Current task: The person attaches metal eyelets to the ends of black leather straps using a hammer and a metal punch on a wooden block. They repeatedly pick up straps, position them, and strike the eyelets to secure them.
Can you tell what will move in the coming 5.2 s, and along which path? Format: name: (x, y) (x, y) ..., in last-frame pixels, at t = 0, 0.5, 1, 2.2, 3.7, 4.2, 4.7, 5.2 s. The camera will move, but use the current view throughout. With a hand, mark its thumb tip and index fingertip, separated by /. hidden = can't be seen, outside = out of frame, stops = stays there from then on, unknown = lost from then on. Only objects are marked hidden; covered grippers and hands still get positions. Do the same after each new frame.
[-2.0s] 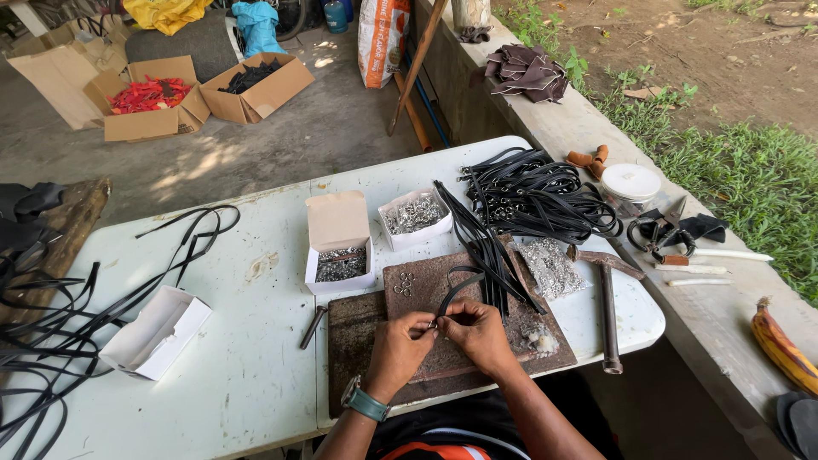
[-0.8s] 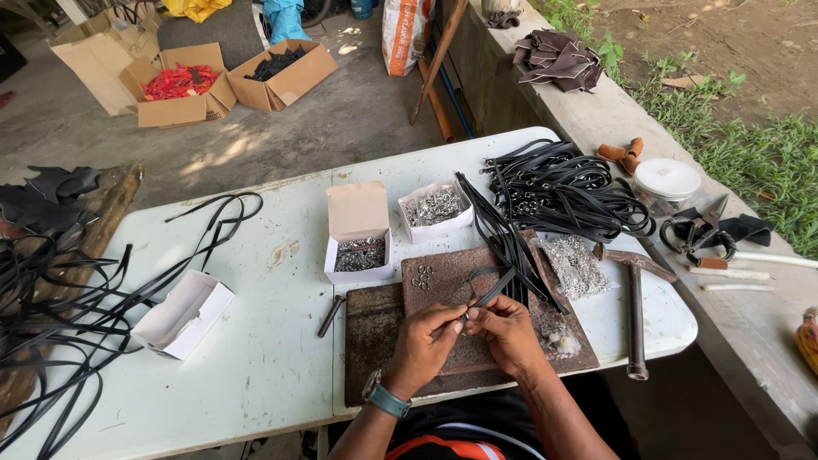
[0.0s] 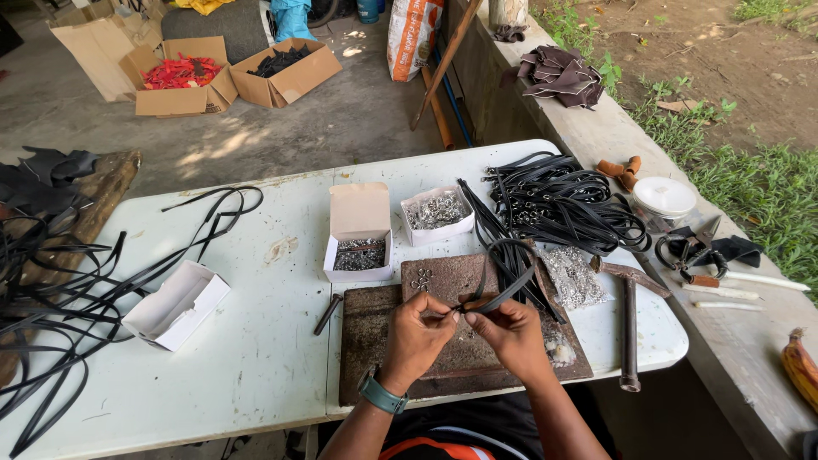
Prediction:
black leather strap: (504, 284) (510, 289) (509, 294) (507, 299) (423, 299) (427, 297) (426, 297) (420, 316)
left hand: (458, 316)/(451, 315) (455, 317)/(456, 309) (459, 319)/(461, 309) (462, 329)/(462, 309) (356, 332)/(356, 326) (373, 329)/(362, 339) (378, 335)/(367, 340) (388, 342)/(369, 345)
right hand: (470, 318)/(469, 304) (463, 317)/(466, 308) (469, 327)/(472, 318) (470, 319)/(487, 303) (397, 356)/(382, 336) (393, 354)/(384, 337) (396, 354)/(383, 337) (375, 244)/(374, 243)

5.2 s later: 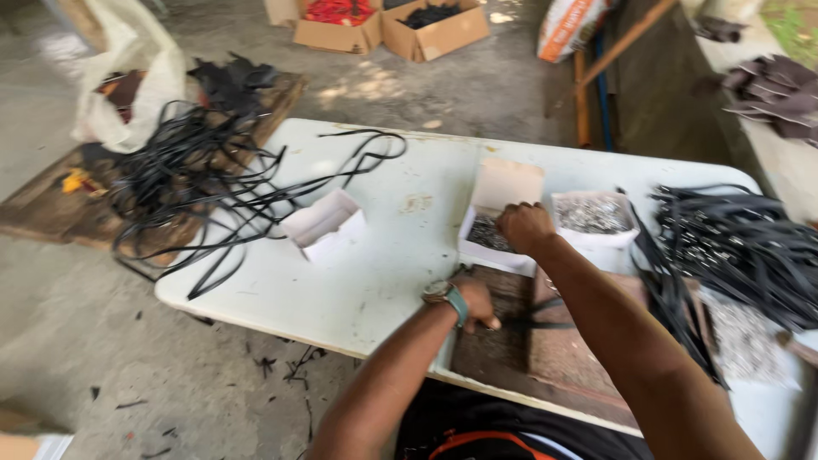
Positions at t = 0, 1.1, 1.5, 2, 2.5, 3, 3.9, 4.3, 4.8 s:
black leather strap: (537, 316) (549, 309) (534, 318) (571, 301) (568, 302) (568, 295) (563, 309) (569, 309) (574, 314)
left hand: (495, 329)/(473, 324) (498, 320)/(473, 315) (494, 324)/(471, 316) (493, 320)/(472, 319) (487, 322)/(468, 321) (489, 321)/(472, 316) (488, 331)/(486, 317) (489, 331)/(486, 318) (448, 274)/(445, 270)
right hand: (509, 227)/(507, 226) (516, 250)/(513, 245) (514, 291)/(508, 276) (505, 314)/(502, 301) (501, 317)/(501, 300) (496, 314)/(497, 301) (514, 331)/(505, 310) (519, 323)/(507, 317) (512, 348)/(505, 324)

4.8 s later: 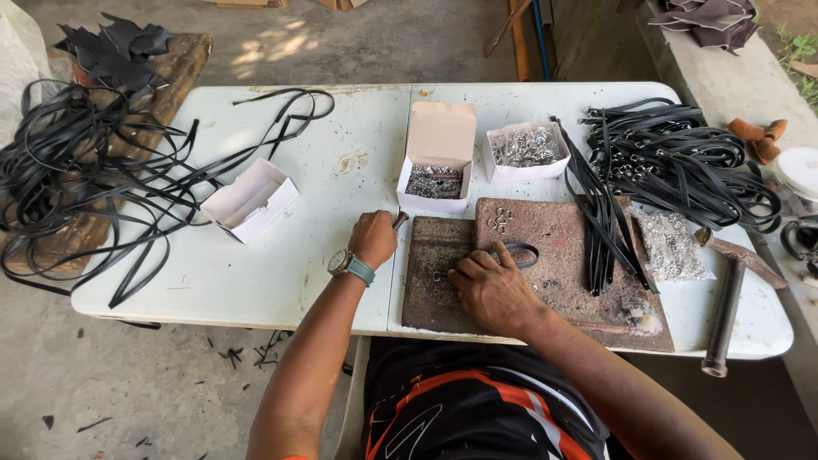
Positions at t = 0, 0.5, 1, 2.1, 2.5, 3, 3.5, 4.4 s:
black leather strap: (514, 253) (514, 253) (494, 257) (493, 265) (484, 270) (489, 262) (489, 262) (507, 251)
hammer: (730, 294) (730, 294) (730, 294) (794, 167) (518, 249) (778, 304) (732, 293) (744, 312)
metal punch: (397, 222) (438, 252) (441, 256) (440, 269) (440, 276) (404, 237) (402, 234) (381, 222)
left hand: (393, 233)/(389, 230) (443, 266)/(441, 254) (444, 269)/(445, 259) (443, 279)/(442, 269) (442, 278)/(440, 268) (396, 250)/(390, 247) (409, 263)/(404, 245) (379, 231)/(378, 219)
right hand: (461, 295)/(453, 274) (463, 296)/(451, 273) (723, 298)/(772, 300) (731, 177)/(739, 175) (538, 264)/(530, 239) (740, 325)/(774, 307) (715, 291)/(749, 278) (454, 278)/(457, 266)

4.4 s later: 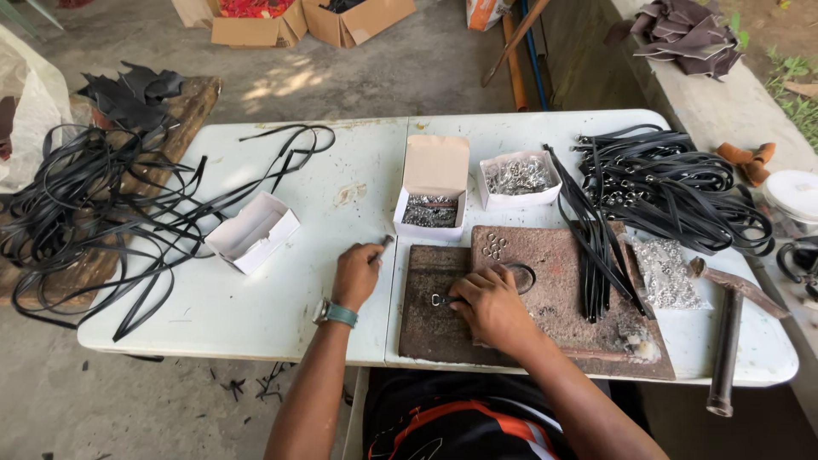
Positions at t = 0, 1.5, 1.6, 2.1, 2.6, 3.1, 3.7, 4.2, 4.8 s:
black leather strap: (506, 275) (554, 303) (543, 311) (534, 332) (544, 331) (698, 198) hidden hidden hidden
black leather strap: hidden hidden hidden hidden hidden hidden hidden (599, 238) (585, 246)
metal punch: (382, 248) (407, 260) stops
left hand: (381, 257)/(381, 244) (489, 322)/(490, 292) (507, 330)/(511, 297) (519, 337)/(509, 328) (526, 333)/(524, 323) (503, 339)/(497, 322) (504, 332)/(496, 320) (626, 276)/(605, 290) (589, 286)/(583, 295)
right hand: (454, 303)/(457, 291) (538, 312)/(537, 308) (533, 319)/(531, 315) (536, 331)/(535, 327) (549, 336)/(545, 330) (715, 206)/(709, 199) (674, 261)/(671, 260) (670, 266)/(669, 267) (682, 274)/(692, 270)

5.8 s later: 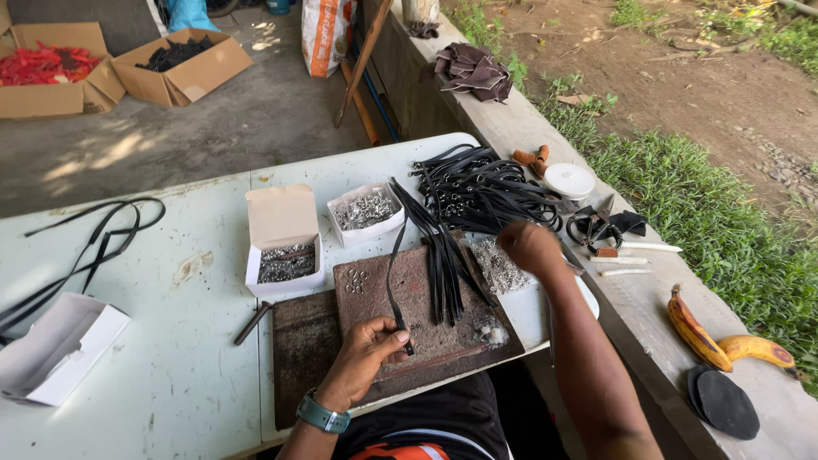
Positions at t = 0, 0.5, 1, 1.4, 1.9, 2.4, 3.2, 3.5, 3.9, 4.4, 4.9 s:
black leather strap: (390, 272) (389, 271) (386, 278) (383, 281) (380, 272) (386, 260) (375, 267) (376, 274) (372, 275) (362, 271) (361, 275)
left hand: (405, 334)/(407, 336) (411, 340)/(410, 343) (406, 339)/(407, 341) (409, 344)/(409, 346) (408, 329)/(407, 332) (412, 306)/(409, 310) (400, 305)/(395, 310) (404, 313)/(398, 319) (406, 322)/(403, 324) (406, 327)/(402, 326) (404, 333)/(399, 333)
right hand: (506, 235)/(502, 237) (509, 182)/(507, 177) (497, 267)/(497, 266) (495, 257)/(502, 259) (500, 257)/(504, 254) (496, 259)/(494, 256) (429, 321)/(428, 317) (411, 328)/(414, 323) (412, 324)/(421, 306) (400, 313)/(405, 313) (411, 322)/(408, 312)

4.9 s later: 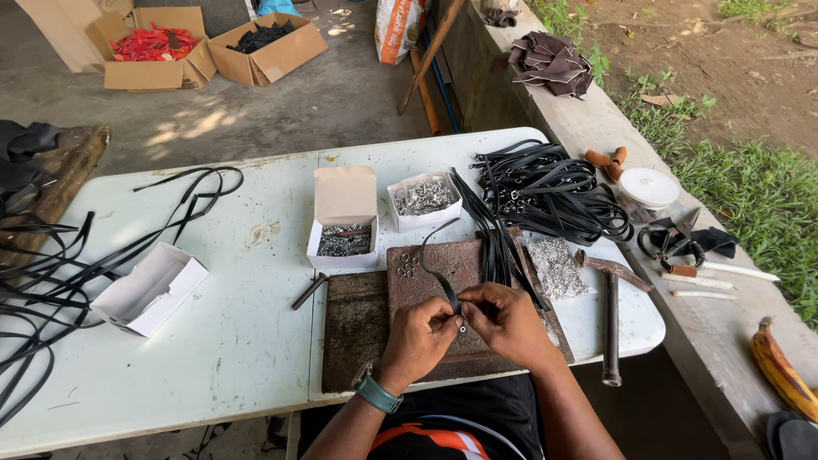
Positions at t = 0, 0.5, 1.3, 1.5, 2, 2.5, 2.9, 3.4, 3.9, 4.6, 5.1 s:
black leather strap: (424, 258) (424, 262) (423, 265) (423, 267) (426, 269) (411, 278) (503, 313) (533, 289) (458, 284) (475, 270) (475, 264)
left hand: (462, 320)/(456, 319) (457, 326)/(455, 323) (456, 331)/(452, 329) (459, 328)/(450, 332) (453, 330)/(446, 328) (457, 339)/(467, 322) (493, 317)/(503, 298) (390, 312)/(391, 305) (435, 335)/(438, 336) (396, 269)/(395, 271) (398, 265)/(399, 263)
right hand: (469, 310)/(467, 301) (466, 319)/(466, 309) (466, 319)/(467, 313) (486, 295)/(484, 299) (457, 344)/(453, 331) (460, 344)/(455, 337) (529, 346)/(525, 339) (676, 311)/(678, 303) (453, 327)/(450, 321) (459, 300)/(460, 297) (456, 300)/(457, 296)

